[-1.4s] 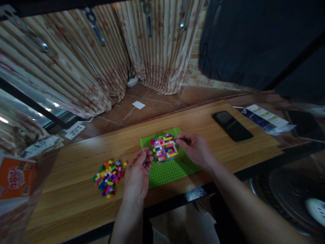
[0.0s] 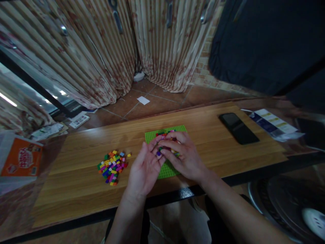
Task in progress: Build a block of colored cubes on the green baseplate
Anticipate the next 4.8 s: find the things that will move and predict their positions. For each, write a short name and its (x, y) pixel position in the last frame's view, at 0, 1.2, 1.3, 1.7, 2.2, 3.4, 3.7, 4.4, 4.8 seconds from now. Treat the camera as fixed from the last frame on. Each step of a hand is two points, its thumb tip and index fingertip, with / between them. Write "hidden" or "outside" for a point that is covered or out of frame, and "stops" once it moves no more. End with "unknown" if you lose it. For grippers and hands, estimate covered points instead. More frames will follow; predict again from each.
left hand: (146, 140)/(161, 138) (156, 146)/(155, 144) (156, 146)/(155, 144) (157, 147)/(155, 144) (158, 147)/(156, 144) (186, 149)/(179, 143) (184, 148)/(176, 143) (180, 148)/(172, 143) (178, 148)/(171, 143)
right hand: (164, 151)/(159, 147) (179, 144)/(179, 142) (179, 144)/(180, 142) (178, 144)/(181, 141) (179, 143)/(181, 141) (176, 137)/(179, 141) (174, 138)/(177, 140) (172, 137)/(174, 138) (172, 137)/(174, 136)

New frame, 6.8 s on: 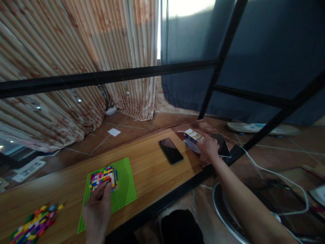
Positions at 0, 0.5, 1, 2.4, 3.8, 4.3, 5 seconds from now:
white, blue and yellow paper packaging: (196, 138) (205, 140) stops
left hand: (108, 184)/(108, 184) (126, 188)/(127, 193) (144, 213)/(137, 233) (85, 187)/(92, 187) (106, 190)/(114, 180) (109, 191)/(115, 181) (111, 191)/(115, 181)
right hand: (198, 143)/(202, 135) (180, 161)/(177, 156) (141, 216)/(134, 224) (117, 179)/(116, 179) (114, 180)/(113, 181) (115, 178)/(115, 179) (114, 178)/(116, 178)

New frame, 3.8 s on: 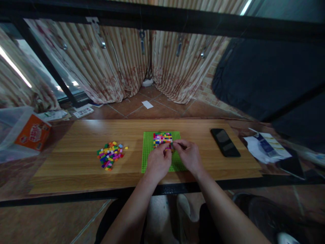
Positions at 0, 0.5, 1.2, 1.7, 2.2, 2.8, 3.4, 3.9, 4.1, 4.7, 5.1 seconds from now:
left hand: (168, 149)/(172, 144) (170, 151)/(172, 145) (172, 152)/(171, 145) (171, 152)/(171, 145) (168, 147)/(169, 145) (168, 145)/(171, 141) (174, 141)/(170, 142) (173, 141)/(171, 144) (173, 142)/(173, 144) (164, 146)/(168, 144) (166, 148)/(170, 145)
right hand: (175, 144)/(171, 144) (175, 143)/(172, 144) (173, 142)/(171, 143) (173, 142)/(170, 144) (177, 138)/(172, 141) (170, 143)/(166, 142) (172, 144)/(166, 141) (170, 144)/(165, 141) (170, 144)/(165, 142) (171, 144)/(168, 143) (172, 145)/(169, 142)

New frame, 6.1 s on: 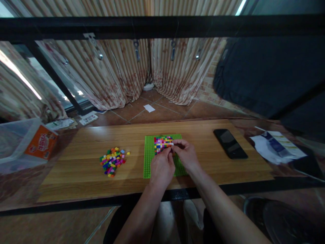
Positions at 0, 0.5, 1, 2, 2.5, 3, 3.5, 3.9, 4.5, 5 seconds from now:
left hand: (170, 153)/(173, 148) (148, 150)/(150, 145) (125, 157)/(129, 155) (167, 151)/(171, 149) (168, 148)/(169, 146) (167, 149)/(167, 143) (168, 148)/(168, 143) (168, 149)/(168, 144) (122, 151)/(122, 146) (120, 153)/(121, 152)

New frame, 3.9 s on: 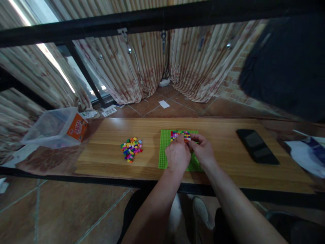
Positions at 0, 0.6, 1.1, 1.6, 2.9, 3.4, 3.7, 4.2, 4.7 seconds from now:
small light blue brick: (140, 142) hidden hidden (162, 138) (181, 141) stops
left hand: (184, 142)/(184, 138) (139, 140)/(139, 136) (138, 142)/(138, 142) (161, 140)/(163, 137) (180, 143)/(182, 141) stops
right hand: (187, 141)/(187, 136) (193, 138)/(193, 135) (190, 138)/(189, 136) (194, 136)/(193, 133) (192, 139)/(188, 139) (188, 142)/(184, 140) (186, 143)/(182, 140) (185, 142)/(181, 142) (184, 141)/(183, 141)

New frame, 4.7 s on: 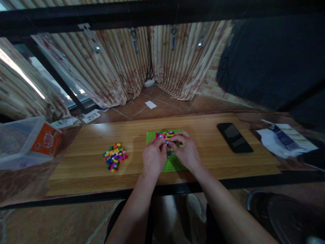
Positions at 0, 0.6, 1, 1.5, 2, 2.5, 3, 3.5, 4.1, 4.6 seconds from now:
left hand: (164, 145)/(167, 144) (166, 144)/(167, 146) (166, 143)/(167, 145) (165, 144)/(168, 147) (127, 143)/(128, 138) (118, 148)/(119, 146) (159, 146)/(160, 145) (163, 144)/(168, 141) (162, 144)/(166, 144) (162, 145)/(164, 140)
right hand: (170, 142)/(168, 142) (172, 141)/(172, 141) (171, 141)/(171, 141) (170, 142)/(171, 142) (175, 138)/(176, 138) (173, 139)/(174, 138) (176, 136)/(175, 136) (175, 137)/(174, 137) (175, 137)/(174, 137) (168, 141)/(172, 133)

